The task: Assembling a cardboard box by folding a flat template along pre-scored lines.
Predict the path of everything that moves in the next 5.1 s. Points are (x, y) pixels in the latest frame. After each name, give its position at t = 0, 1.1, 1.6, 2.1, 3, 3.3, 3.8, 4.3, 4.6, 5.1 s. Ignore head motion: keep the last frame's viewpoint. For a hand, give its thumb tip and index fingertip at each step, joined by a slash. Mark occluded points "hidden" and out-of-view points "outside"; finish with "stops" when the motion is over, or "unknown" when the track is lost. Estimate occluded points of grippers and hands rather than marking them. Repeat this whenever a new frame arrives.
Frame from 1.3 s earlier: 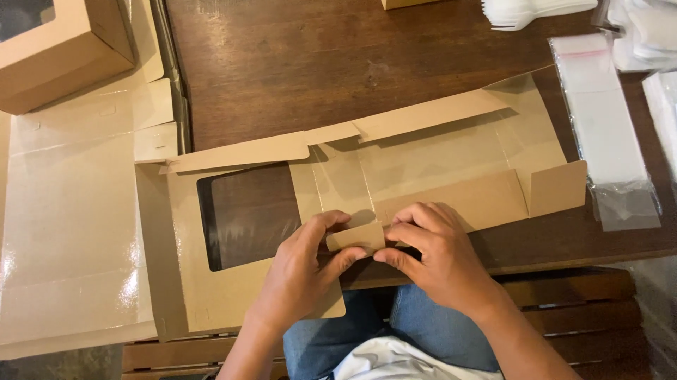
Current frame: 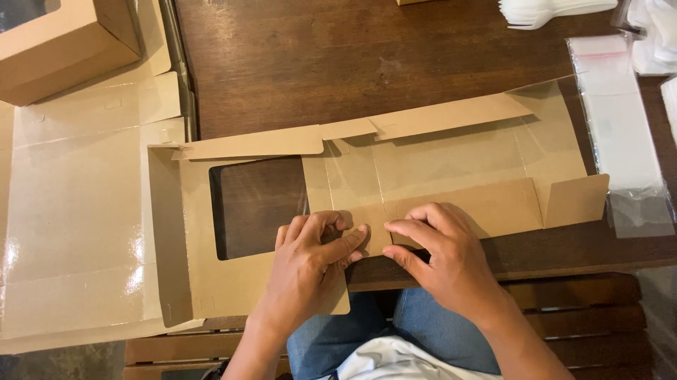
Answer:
left hand: (356, 248)/(366, 234) (363, 251)/(368, 231) (370, 252)/(367, 233) (380, 252)/(365, 230) (359, 256)/(368, 230) (366, 255)/(358, 218) (366, 253)/(357, 219) (365, 253)/(359, 219) (363, 249)/(358, 222) (379, 252)/(358, 218)
right hand: (384, 249)/(388, 226) (376, 252)/(376, 221) (381, 251)/(372, 217) (388, 252)/(372, 216) (391, 249)/(372, 215) (391, 249)/(373, 217) (374, 255)/(370, 211) (375, 252)/(371, 209) (370, 252)/(373, 208) (383, 252)/(371, 211)

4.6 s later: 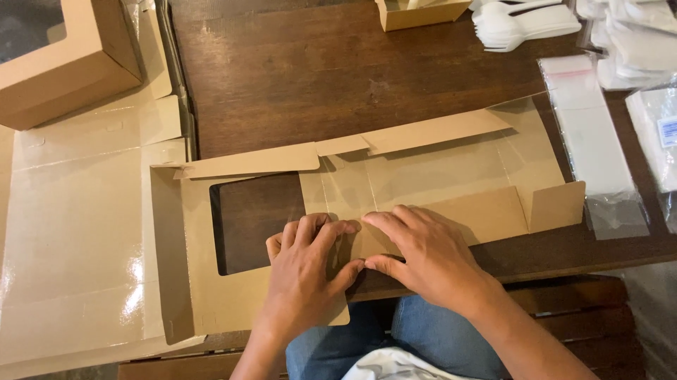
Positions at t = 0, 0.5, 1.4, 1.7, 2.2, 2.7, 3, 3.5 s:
left hand: (360, 260)/(354, 233) (375, 262)/(354, 229) (381, 263)/(352, 235) (378, 261)/(361, 236) (365, 264)/(364, 236) (365, 272)/(351, 229) (355, 264)/(351, 231) (359, 265)/(349, 230)
right hand: (367, 262)/(368, 220) (379, 262)/(366, 222) (390, 260)/(370, 223) (387, 259)/(369, 223) (374, 263)/(366, 221) stops

